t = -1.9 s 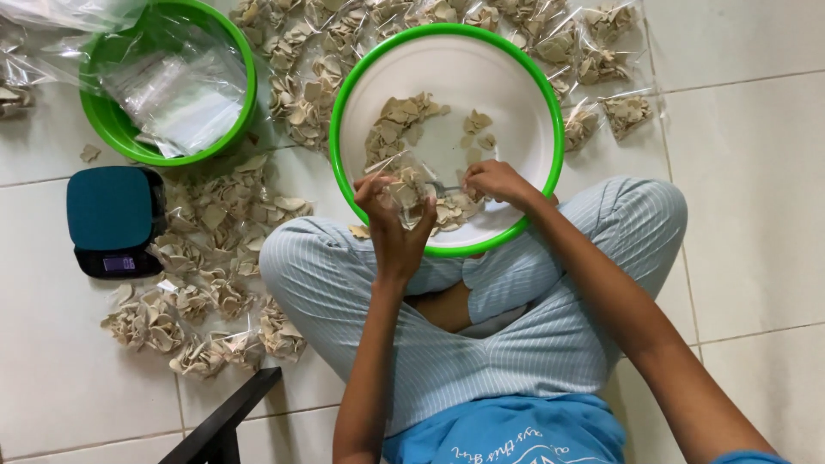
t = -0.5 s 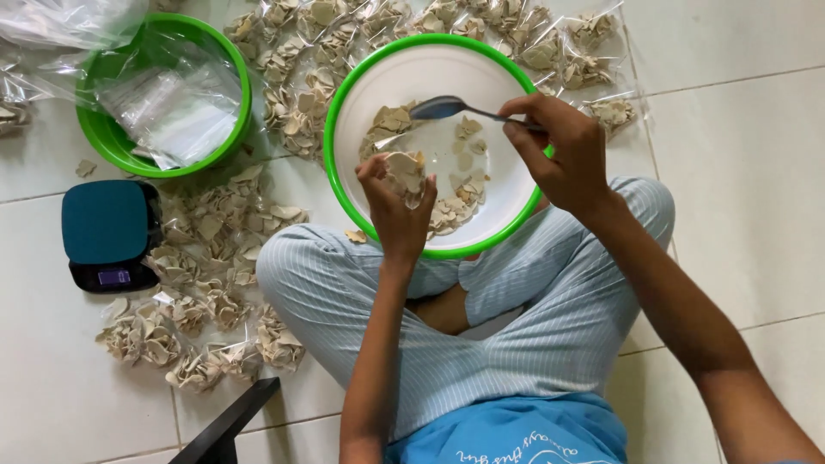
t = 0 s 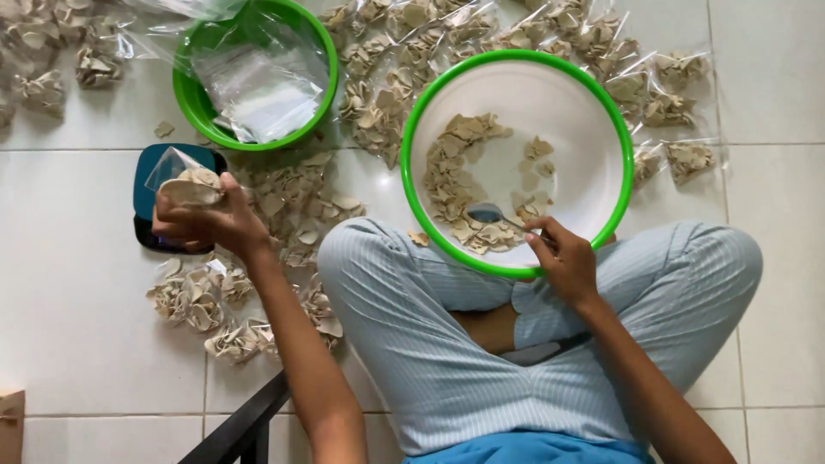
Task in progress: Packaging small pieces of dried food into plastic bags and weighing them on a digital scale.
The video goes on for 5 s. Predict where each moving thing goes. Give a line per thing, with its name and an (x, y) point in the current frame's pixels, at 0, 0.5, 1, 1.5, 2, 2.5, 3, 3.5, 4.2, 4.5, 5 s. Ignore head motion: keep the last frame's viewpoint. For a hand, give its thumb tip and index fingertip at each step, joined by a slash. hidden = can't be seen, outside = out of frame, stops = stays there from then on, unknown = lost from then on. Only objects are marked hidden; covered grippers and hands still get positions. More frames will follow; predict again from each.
metal spoon: (505, 220) (488, 230) (485, 230) (487, 232) (490, 231) (491, 229) (498, 227) (514, 238) (597, 207) (564, 212) (582, 219)
small clear bag of dried chips: (188, 184) (163, 183) (168, 174) (168, 172) (175, 177) (199, 135) (367, 131) (366, 176) stops
single beige dried chip: (419, 238) (419, 238) (419, 238) (419, 238) (419, 238) (419, 238) (419, 238) (419, 238) (437, 229) hidden hidden
left hand: (222, 174)/(152, 206) (195, 187)/(149, 189) (202, 164)/(135, 166) (197, 158)/(128, 167) (173, 183)/(163, 176) (194, 145)/(192, 141) (367, 140)/(368, 138) (416, 221)/(403, 214) (450, 240)/(436, 223) (474, 228)/(452, 211) (488, 238)/(500, 223)
right hand: (531, 236)/(528, 229) (519, 244)/(518, 238) (520, 244)/(518, 239) (522, 244)/(521, 238) (527, 243)/(522, 238) (521, 242)/(521, 236) (523, 242)/(520, 236) (534, 256)/(527, 247) (606, 234)/(599, 225) (576, 215)/(568, 207) (598, 196)/(582, 209)

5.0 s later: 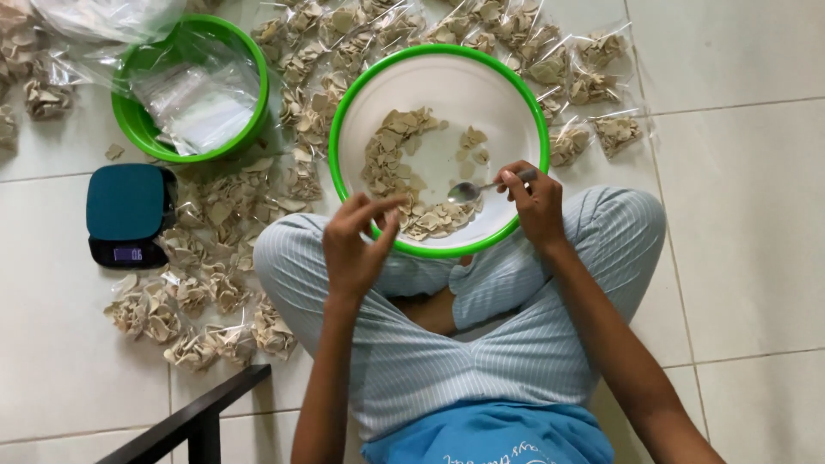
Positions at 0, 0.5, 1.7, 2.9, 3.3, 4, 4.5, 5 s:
metal spoon: (482, 188) (494, 153) (436, 170) stops
small clear bag of dried chips: hidden hidden hidden (473, 134) (415, 167) (438, 203) (428, 205) (425, 215)
left hand: (396, 215)/(404, 199) (480, 341)/(482, 338) (445, 332)/(447, 330) (446, 216)/(426, 176) (415, 174)/(412, 175) (447, 204)/(401, 179) (445, 205)/(426, 173) (400, 191)/(409, 200)
right hand: (505, 168)/(496, 183) (508, 143)/(499, 148) (527, 129)/(517, 113) (488, 147)/(522, 72) (465, 183)/(457, 162) (456, 199)/(455, 194) (441, 242)/(429, 200) (418, 253)/(401, 207)

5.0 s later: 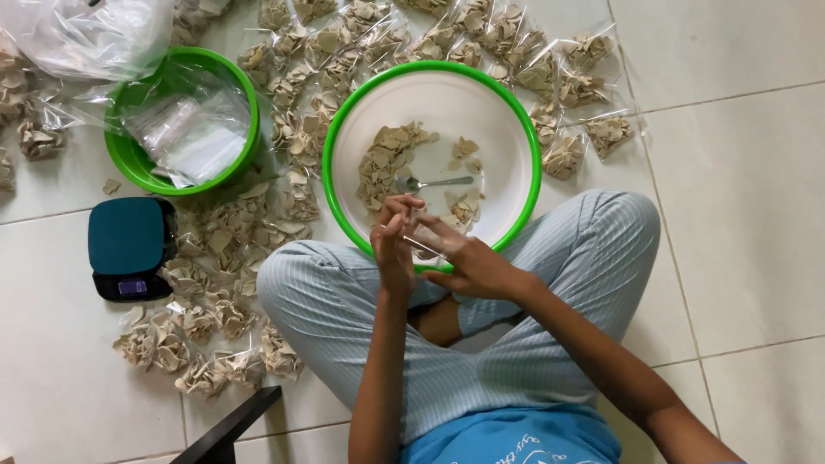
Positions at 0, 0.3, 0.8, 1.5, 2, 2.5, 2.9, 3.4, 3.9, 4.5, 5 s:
metal spoon: (431, 183) (431, 183) (431, 183) (429, 200) (429, 175) (430, 150) (399, 171) (397, 151) (433, 156) (399, 171) (396, 170)
small clear bag of dried chips: (423, 238) (412, 211) (398, 204) (398, 208) (409, 210) (412, 215) (413, 216) (409, 213) (415, 214) stops
left hand: (396, 216)/(406, 223) (380, 190)/(389, 202) (368, 190)/(375, 203) (377, 197)/(383, 213) (383, 196)/(391, 209) (394, 202)/(398, 210) (395, 203)/(398, 210) (388, 203)/(395, 211) (395, 203)/(400, 213) stops
right hand: (419, 277)/(398, 233) (430, 216)/(413, 206) (440, 225)/(412, 219) (443, 202)/(447, 195) (438, 210)/(435, 192) (442, 150)/(436, 148) (400, 170)/(393, 170) (415, 154)/(409, 149) (443, 151)/(440, 154) (408, 170)/(398, 166) (411, 167)/(396, 165)

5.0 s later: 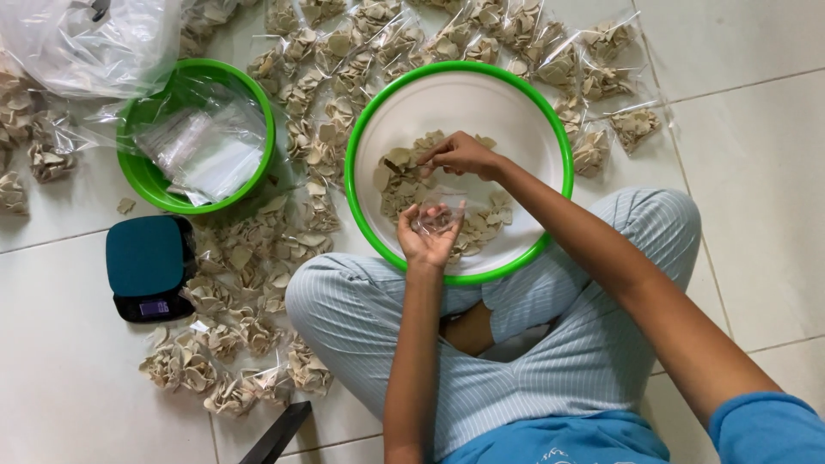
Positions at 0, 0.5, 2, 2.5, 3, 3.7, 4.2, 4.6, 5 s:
metal spoon: (415, 169) (446, 157) (424, 188) (457, 152) (461, 157) (502, 166) (434, 169) (443, 161) (453, 151)
small clear bag of dried chips: (437, 215) (428, 214) (444, 219) (432, 213) (430, 207) (437, 183) (462, 177) (464, 178) (454, 173)
left hand: (415, 204)/(421, 214) (411, 207)/(414, 210) (423, 204)/(432, 215) (409, 208)/(423, 214) (402, 203)/(424, 197) (416, 187)/(427, 176) (435, 187)/(444, 170) (435, 184)/(443, 169) (418, 185)/(429, 167)
right hand: (432, 165)/(416, 163) (473, 144)/(456, 150) (431, 181)/(421, 180) (484, 149)/(466, 150) (496, 154)/(485, 153) (528, 178)/(512, 165) (466, 177)/(461, 170) (441, 190)/(432, 183) (457, 172)/(445, 163)

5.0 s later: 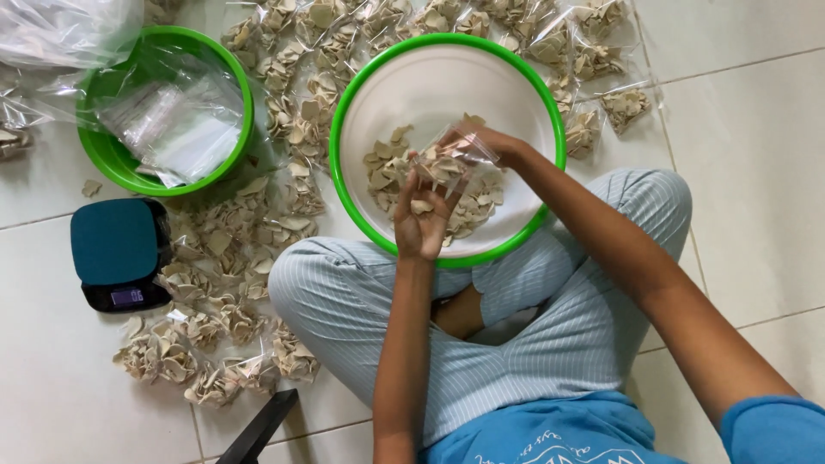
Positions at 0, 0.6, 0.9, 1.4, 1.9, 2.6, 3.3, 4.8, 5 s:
metal spoon: (445, 139) (467, 118) (454, 137) (457, 109) (472, 80) (437, 132) (406, 185) (446, 204) (456, 214)
small clear bag of dried chips: (446, 162) (417, 161) (419, 160) (443, 159) (458, 155) (341, 170) (350, 179) (364, 160) (368, 160)
left hand: (408, 174)/(420, 156) (395, 176)/(390, 160) (395, 173)/(391, 156) (409, 173)/(407, 151) (397, 167)/(416, 142) (300, 184)/(319, 167) (309, 193)/(326, 173) (343, 176)/(350, 153) (347, 176)/(355, 153)
right hand: (447, 160)/(435, 151) (487, 105)/(468, 114) (483, 130)/(469, 133) (456, 135)/(459, 135) (477, 125)/(476, 133) (456, 135)/(456, 139) (407, 182)/(405, 189) (466, 196)/(458, 193) (460, 213)/(457, 214)

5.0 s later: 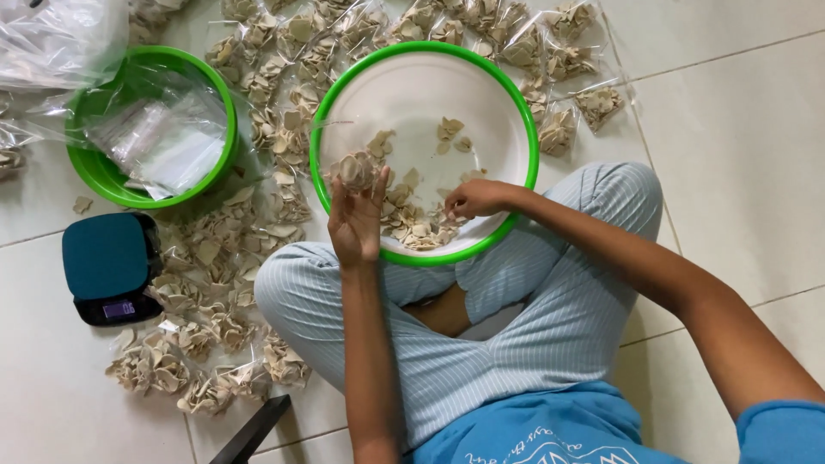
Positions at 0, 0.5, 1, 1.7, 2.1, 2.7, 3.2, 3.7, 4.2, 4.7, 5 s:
metal spoon: (446, 217) (442, 173) (406, 98) (466, 196) (462, 177) (389, 126) (396, 87) (384, 73) (385, 226) (343, 215) (343, 211)
small clear bag of dried chips: (356, 168) (365, 169) (367, 167) (365, 168) (371, 169) (376, 164) (386, 156) (299, 169) (87, 255) (84, 265) (101, 257)
left hand: (336, 183)/(342, 161) (351, 182)/(352, 161) (352, 182)/(357, 177) (349, 181)/(356, 167) (354, 181)/(363, 175) (370, 183)/(367, 157) (388, 184)/(363, 157) (329, 194)/(297, 188) (134, 239)/(75, 265) (101, 252)/(71, 273) (116, 254)/(81, 268)
right hand: (449, 215)/(448, 217) (461, 154)/(460, 170) (439, 90)/(436, 94) (476, 191)/(469, 199) (476, 163)/(474, 178) (419, 104)/(415, 114) (403, 129)/(408, 123) (380, 111)/(380, 120) (382, 220)/(386, 226) (362, 227)/(365, 230) (362, 226)/(366, 229)

